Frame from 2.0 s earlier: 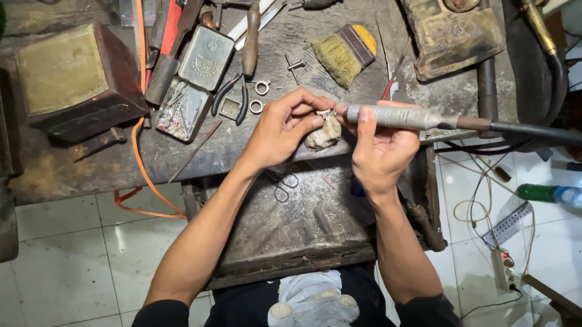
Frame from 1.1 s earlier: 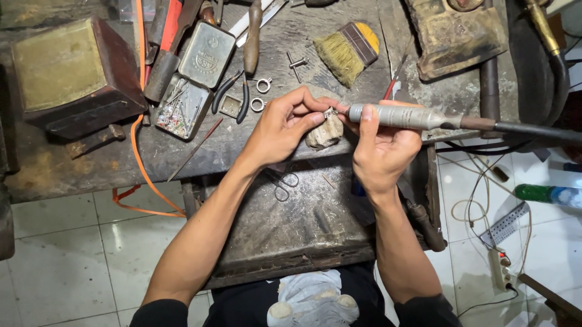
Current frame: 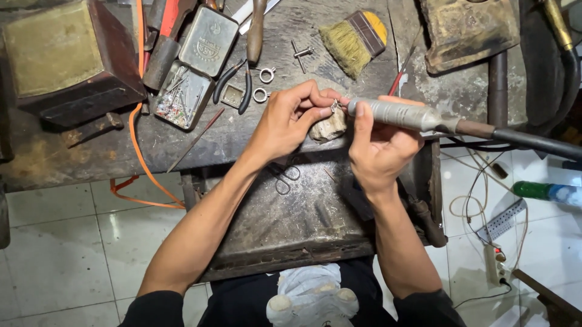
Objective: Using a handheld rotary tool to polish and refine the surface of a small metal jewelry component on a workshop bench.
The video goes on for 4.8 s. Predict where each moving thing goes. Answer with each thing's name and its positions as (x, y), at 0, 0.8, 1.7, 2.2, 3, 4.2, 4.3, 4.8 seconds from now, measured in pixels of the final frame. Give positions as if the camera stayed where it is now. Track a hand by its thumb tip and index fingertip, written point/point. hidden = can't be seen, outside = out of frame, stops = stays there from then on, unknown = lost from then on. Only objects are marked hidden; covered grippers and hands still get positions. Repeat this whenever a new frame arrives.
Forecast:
right hand: (357, 103)/(375, 103) (377, 101)/(383, 99) (371, 102)/(381, 100) (379, 101)/(384, 100) (375, 101)/(383, 100) (371, 99)/(381, 99) (370, 100)/(381, 100) (365, 99)/(377, 99)

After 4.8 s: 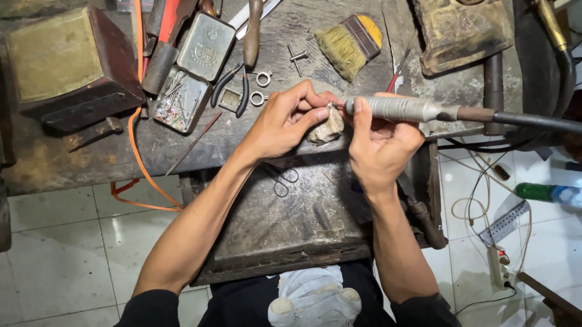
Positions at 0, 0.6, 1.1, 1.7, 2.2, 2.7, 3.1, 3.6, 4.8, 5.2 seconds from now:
grey rotary tool handpiece: (401, 109) (402, 107) (404, 110) (401, 108) (435, 51) outside outside (417, 103) (402, 105) (402, 101)
right hand: (360, 101)/(372, 102) (360, 108)/(370, 107) (357, 108)/(366, 107) (360, 109)/(367, 108) (401, 38)/(400, 38) outside outside (386, 84)/(396, 78) (355, 94)/(371, 94) (358, 94)/(374, 95)

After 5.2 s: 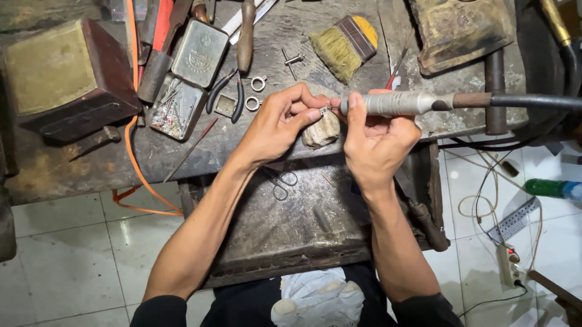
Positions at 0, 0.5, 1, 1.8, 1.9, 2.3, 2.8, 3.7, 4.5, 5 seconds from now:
grey rotary tool handpiece: (397, 104) (394, 106) (393, 108) (417, 96) (410, 80) (376, 16) (388, 24) (411, 39) (401, 105) (393, 96)
left hand: (321, 112)/(326, 105) (320, 113)/(324, 106) (322, 113)/(325, 106) (318, 109)/(321, 97) (317, 109)/(321, 98) (314, 110)/(321, 99) (310, 111)/(317, 101) (318, 114)/(322, 108) (317, 113)/(316, 112) (318, 113)/(315, 116)
right hand: (352, 98)/(368, 98) (351, 99)/(363, 100) (347, 99)/(359, 99) (373, 84)/(392, 82) (365, 70)/(383, 66) (330, 11)/(333, 25) outside (370, 37)/(368, 38) (367, 99)/(377, 95) (348, 95)/(361, 93)

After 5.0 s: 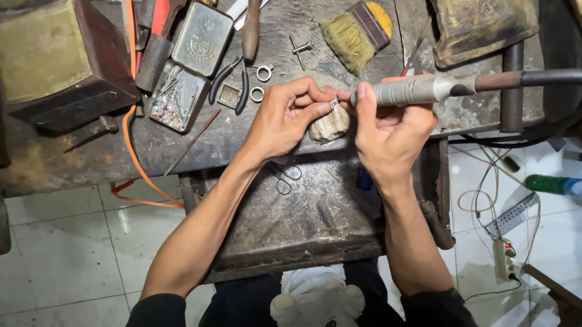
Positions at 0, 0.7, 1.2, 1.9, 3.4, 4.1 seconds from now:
grey rotary tool handpiece: (411, 91) (417, 89) (431, 100) (415, 101) outside (444, 34)
right hand: (363, 88)/(376, 86) (364, 85)/(377, 83) (382, 91)/(396, 91) (370, 92)/(388, 90) outside (402, 20)/(408, 12)

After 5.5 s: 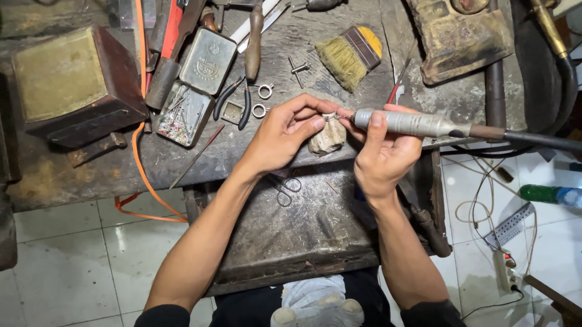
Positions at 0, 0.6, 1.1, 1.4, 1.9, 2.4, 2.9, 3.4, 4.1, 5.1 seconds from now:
grey rotary tool handpiece: (411, 124) (407, 123) (408, 123) (408, 119) (406, 116) (408, 113) (407, 115) (420, 87) (349, 8) (421, 99)
left hand: (324, 120)/(332, 108) (325, 121)/(329, 113) (323, 118)/(326, 115) (325, 121)/(326, 118) (329, 123)/(329, 121) (330, 122)/(330, 120) (330, 124)/(331, 122) (329, 129)/(323, 122) stops
right hand: (378, 113)/(379, 106) (375, 112)/(376, 106) (375, 112)/(375, 106) (371, 109)/(375, 104) (365, 108)/(371, 103) (368, 106)/(372, 102) (366, 108)/(370, 102) (380, 79)/(388, 71) (317, 6)/(321, 2) (387, 91)/(394, 87)

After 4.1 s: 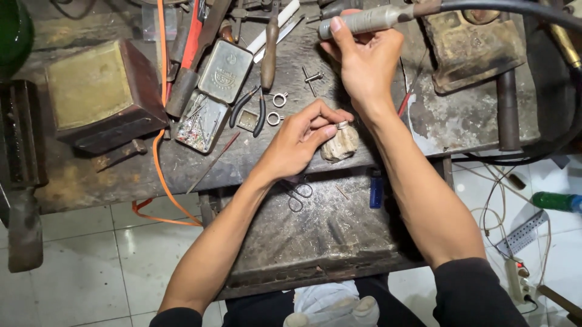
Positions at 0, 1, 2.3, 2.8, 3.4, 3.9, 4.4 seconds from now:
grey rotary tool handpiece: (366, 21) (437, 109) (423, 125) (421, 124) (424, 128) (429, 137) (417, 138)
right hand: (334, 19)/(338, 15) (403, 101)/(410, 96) (389, 117)/(390, 113) (384, 117)/(386, 112) (391, 120)/(394, 114) (393, 122)/(397, 117) (381, 123)/(387, 118)

